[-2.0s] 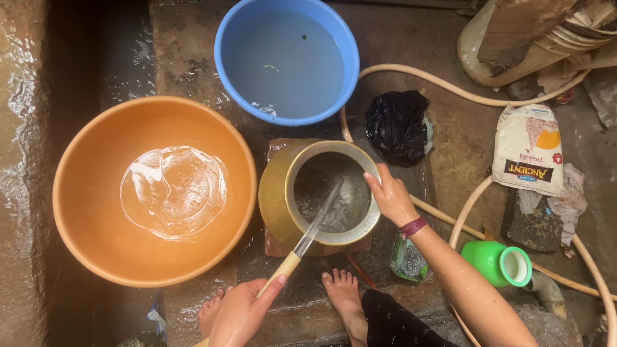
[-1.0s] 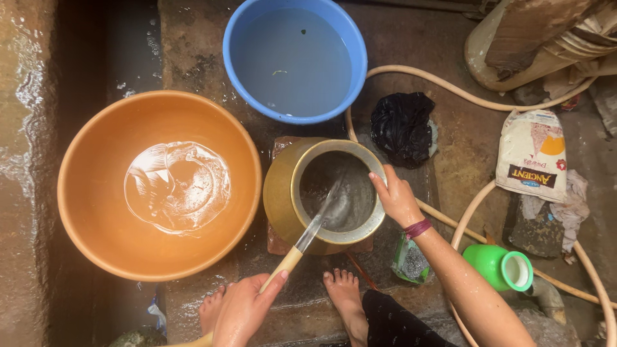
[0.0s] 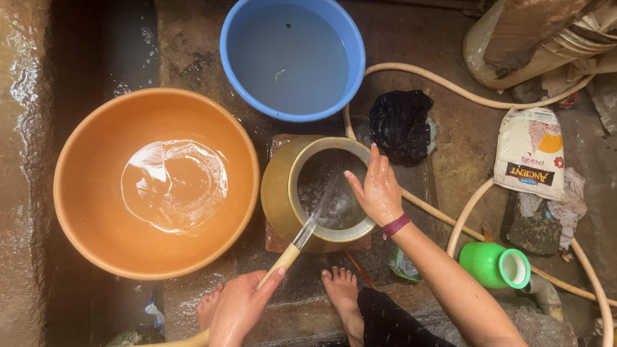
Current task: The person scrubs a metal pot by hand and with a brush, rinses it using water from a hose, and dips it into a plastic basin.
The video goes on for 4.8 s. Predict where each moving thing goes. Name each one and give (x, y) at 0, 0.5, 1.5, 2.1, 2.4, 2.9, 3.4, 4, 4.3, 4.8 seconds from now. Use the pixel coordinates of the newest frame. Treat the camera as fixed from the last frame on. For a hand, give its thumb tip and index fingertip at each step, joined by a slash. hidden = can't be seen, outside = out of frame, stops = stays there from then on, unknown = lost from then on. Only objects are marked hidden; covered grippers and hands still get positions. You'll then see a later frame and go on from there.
left hand: (280, 270)/(263, 297) (282, 273)/(272, 290) (280, 271)/(264, 295) (281, 273)/(271, 286) (282, 274)/(269, 283) (280, 271)/(263, 295) (280, 273)/(270, 288) (282, 274)/(269, 290) (284, 275)/(273, 287) (286, 275)/(270, 282)
right hand: (346, 174)/(376, 144) (345, 176)/(375, 144) (353, 185)/(376, 143) (349, 178)/(376, 143) (345, 177)/(376, 144) (347, 178)/(375, 144) (352, 184)/(375, 143) (351, 183)/(377, 145) (352, 183)/(377, 146) (356, 186)/(377, 145)

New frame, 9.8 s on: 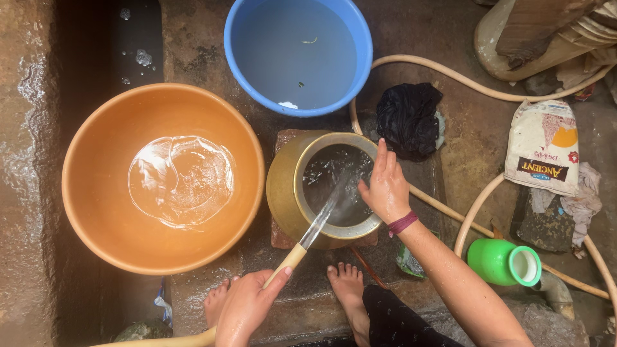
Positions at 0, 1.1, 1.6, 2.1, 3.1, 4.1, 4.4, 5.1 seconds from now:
beige water hose: (283, 268) (282, 267) (281, 267) (282, 269) (282, 269) (73, 234) (59, 248) (66, 238)
left hand: (290, 272)/(276, 278) (288, 271)/(274, 278) (287, 271)/(274, 287) (289, 272)/(274, 290) (290, 271)/(276, 283) (230, 276)/(214, 278) stops
right hand: (362, 184)/(386, 140) (369, 170)/(385, 140) (380, 162)/(381, 142) (380, 163)/(381, 142) (378, 165)/(381, 142) (420, 214)/(415, 206) (421, 216)/(418, 209) (377, 231)/(388, 202)

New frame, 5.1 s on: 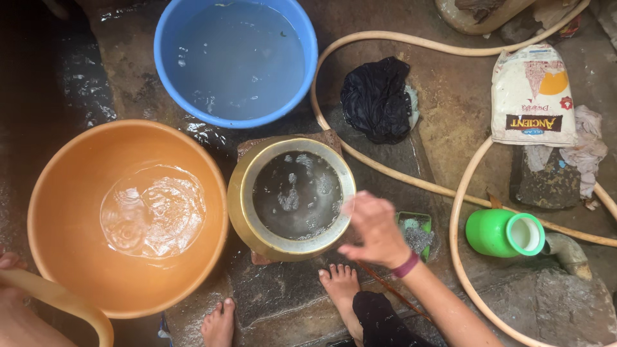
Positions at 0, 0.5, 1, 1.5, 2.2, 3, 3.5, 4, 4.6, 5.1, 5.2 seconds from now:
brass metal pot: (292, 198) (289, 198) (292, 197) (294, 197) (296, 195) (291, 199) (296, 196) (193, 196) outside outside outside
beige water hose: (48, 291) (45, 292) (45, 284) (152, 273) (223, 278) (161, 300) stops
left hand: (231, 292)/(217, 295) (230, 294)/(217, 296) (228, 294)/(217, 296) (228, 291)/(219, 294) (234, 278)/(222, 296) (232, 224)/(224, 225) (253, 227)/(251, 226) (118, 250)/(126, 249) outside outside (69, 269)/(64, 277)
right hand: (349, 229)/(356, 196) (338, 226)/(330, 217) (340, 232)/(334, 214) (332, 244)/(334, 213) (329, 227)/(332, 212) (330, 208)/(339, 181) (332, 200)/(336, 168) (215, 199)/(210, 159) outside outside outside

